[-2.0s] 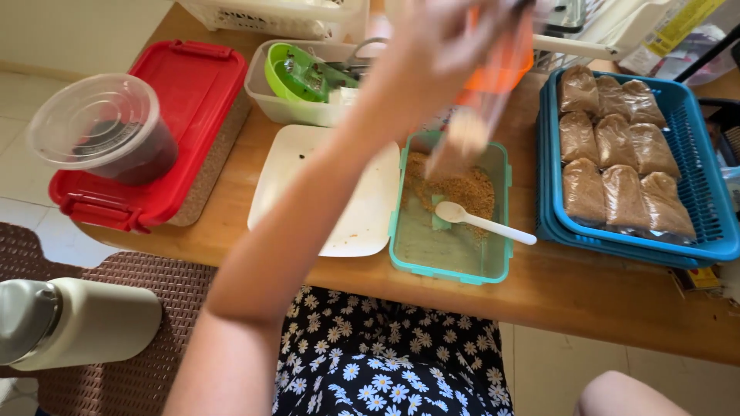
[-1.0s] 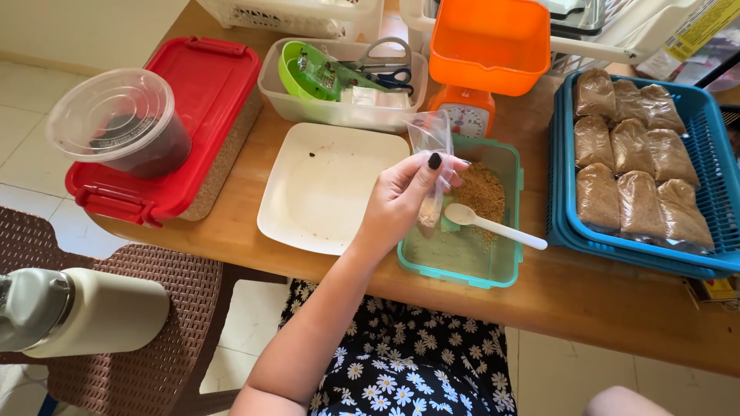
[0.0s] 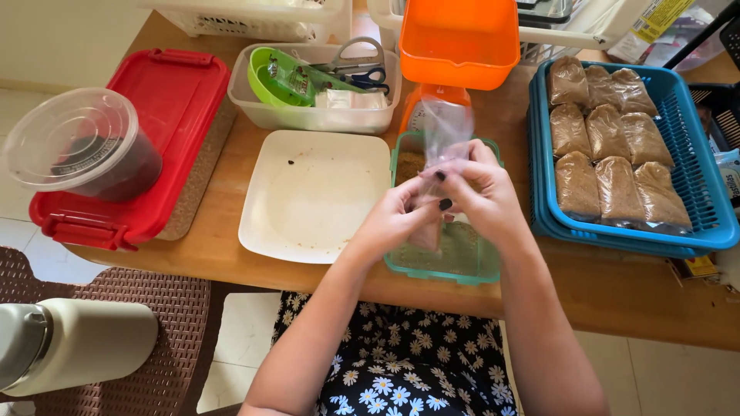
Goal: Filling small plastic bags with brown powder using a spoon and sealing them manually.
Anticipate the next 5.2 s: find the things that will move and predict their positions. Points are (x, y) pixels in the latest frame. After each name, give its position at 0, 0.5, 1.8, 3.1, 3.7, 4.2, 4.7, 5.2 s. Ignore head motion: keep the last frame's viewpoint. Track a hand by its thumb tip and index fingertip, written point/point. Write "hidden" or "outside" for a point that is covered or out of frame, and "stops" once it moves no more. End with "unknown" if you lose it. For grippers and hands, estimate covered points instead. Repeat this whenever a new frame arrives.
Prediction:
clear plastic bag of brown powder: (437, 173) (415, 145) (411, 168) (414, 173) (416, 177) (417, 172) stops
left hand: (442, 208)/(449, 187) (430, 161)/(442, 166) (413, 157)/(445, 155) (416, 157)/(447, 157) (416, 158)/(448, 162) (425, 164)/(456, 169) stops
right hand: (434, 178)/(422, 180) (426, 213)/(423, 174) (419, 219)/(425, 228) (421, 222)/(421, 228) (425, 210)/(423, 227) (419, 225)/(419, 231) (424, 207)/(422, 231) (418, 209)/(423, 241)

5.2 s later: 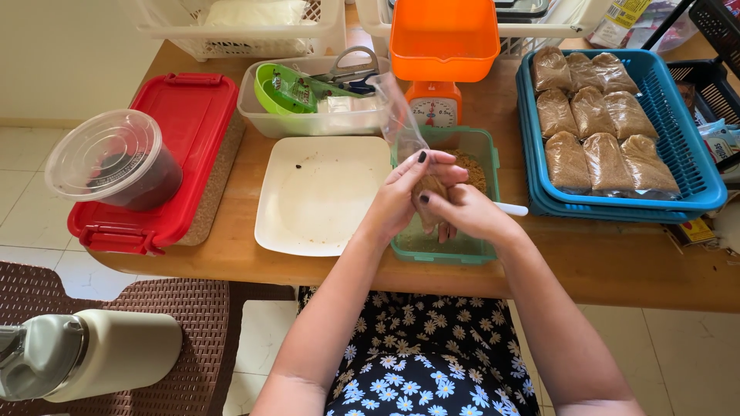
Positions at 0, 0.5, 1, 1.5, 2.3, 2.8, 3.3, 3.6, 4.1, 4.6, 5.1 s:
clear plastic bag of brown powder: (415, 159) (415, 164) (410, 165) (411, 160) (406, 164) (397, 166) (397, 167) (399, 167) (402, 166) (406, 157) (407, 156)
left hand: (423, 155)/(451, 157) (413, 148)/(448, 152) (413, 151)/(434, 151) (418, 152)/(434, 159) (410, 150)/(424, 159) (387, 144)/(403, 147) (388, 144)/(403, 147) (388, 147)/(404, 151) (400, 147)/(415, 154) (414, 151)/(430, 160) (412, 150)/(429, 163)
right hand: (419, 196)/(426, 226) (421, 210)/(429, 228) (422, 209)/(426, 219) (429, 195)/(433, 219) (421, 210)/(427, 219) (427, 205)/(421, 194) (432, 188)/(426, 194) (428, 191)/(425, 194) (425, 191)/(428, 201) (424, 198)/(435, 223) (421, 195)/(433, 227)

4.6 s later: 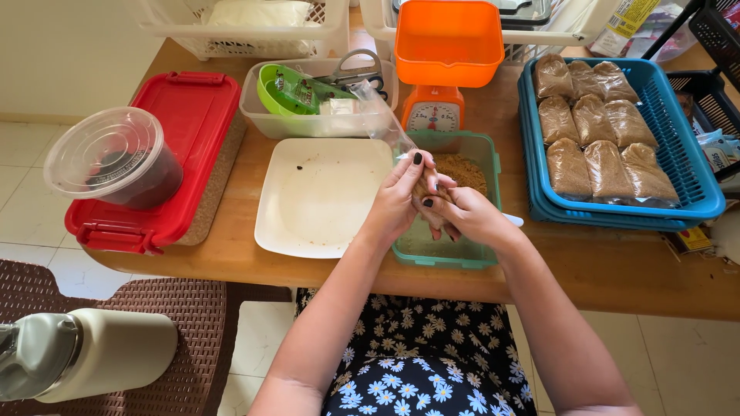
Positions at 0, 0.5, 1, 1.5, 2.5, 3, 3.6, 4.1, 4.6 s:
left hand: (418, 154)/(433, 163) (416, 153)/(433, 166) (411, 151)/(425, 167) (400, 151)/(413, 160) (391, 149)/(406, 156) (396, 147)/(409, 157) (420, 157)/(433, 171) (427, 158)/(441, 174) (426, 157)/(438, 175)
right hand: (426, 201)/(436, 226) (423, 197)/(435, 230) (425, 221)/(428, 228) (430, 222)/(423, 215) (437, 198)/(423, 194) (430, 199)/(425, 200) (426, 206)/(420, 202) (424, 198)/(431, 214) (423, 204)/(431, 211)

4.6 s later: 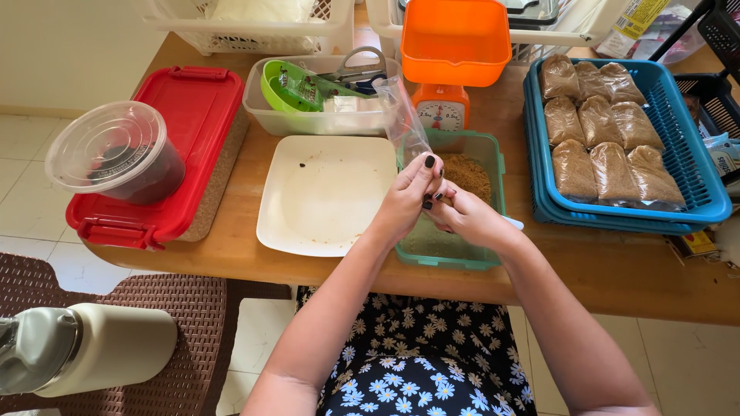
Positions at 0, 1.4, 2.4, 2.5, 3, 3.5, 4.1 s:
left hand: (431, 156)/(442, 175) (414, 153)/(425, 172) (441, 159)/(451, 184) (434, 159)/(444, 184) (436, 161)/(445, 180) (432, 155)/(445, 177) (437, 162)/(447, 182)
right hand: (427, 204)/(435, 211) (427, 211)/(426, 203) (427, 191)/(429, 207) (424, 191)/(434, 216) (426, 197)/(447, 214) (430, 189)/(422, 205) (435, 190)/(434, 213)

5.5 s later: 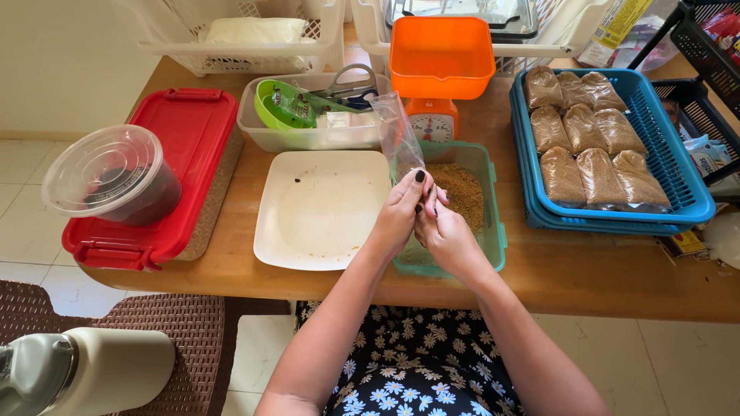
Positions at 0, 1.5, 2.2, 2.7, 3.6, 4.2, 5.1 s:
clear plastic bag of brown powder: (409, 166) (393, 182) (399, 178) (402, 175) (408, 171) (409, 169) (413, 165)
left hand: (422, 173)/(426, 197) (378, 162)/(391, 175) (397, 164)/(408, 182) (406, 167)/(418, 186) (416, 170)/(427, 191) (420, 173)/(430, 193) (433, 172)/(446, 191)
right hand: (421, 215)/(415, 220) (430, 200)/(421, 214) (426, 201)/(417, 210) (423, 207)/(421, 209) (411, 205)/(411, 206) (416, 210)/(405, 211) (434, 202)/(430, 234)

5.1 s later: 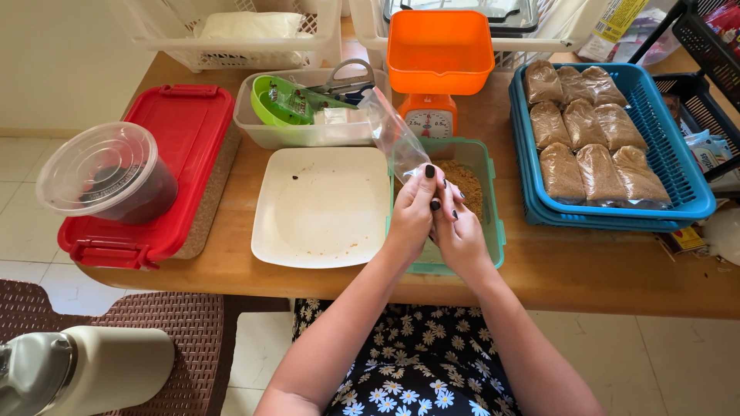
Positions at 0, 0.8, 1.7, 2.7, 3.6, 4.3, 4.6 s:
clear plastic bag of brown powder: (412, 162) (414, 166) (409, 163) (391, 180) (392, 182) (409, 176) (407, 173)
left hand: (432, 169)/(445, 188) (433, 174)/(445, 196) (424, 167)/(436, 189) (376, 162)/(389, 174) (386, 164)/(403, 178) (417, 168)/(429, 191) (413, 172)/(428, 196)
right hand: (433, 199)/(430, 232) (436, 207)/(431, 235) (422, 205)/(424, 240) (415, 218)/(414, 212) (418, 205)/(418, 199) (412, 209)/(409, 204) (415, 206)/(409, 198)

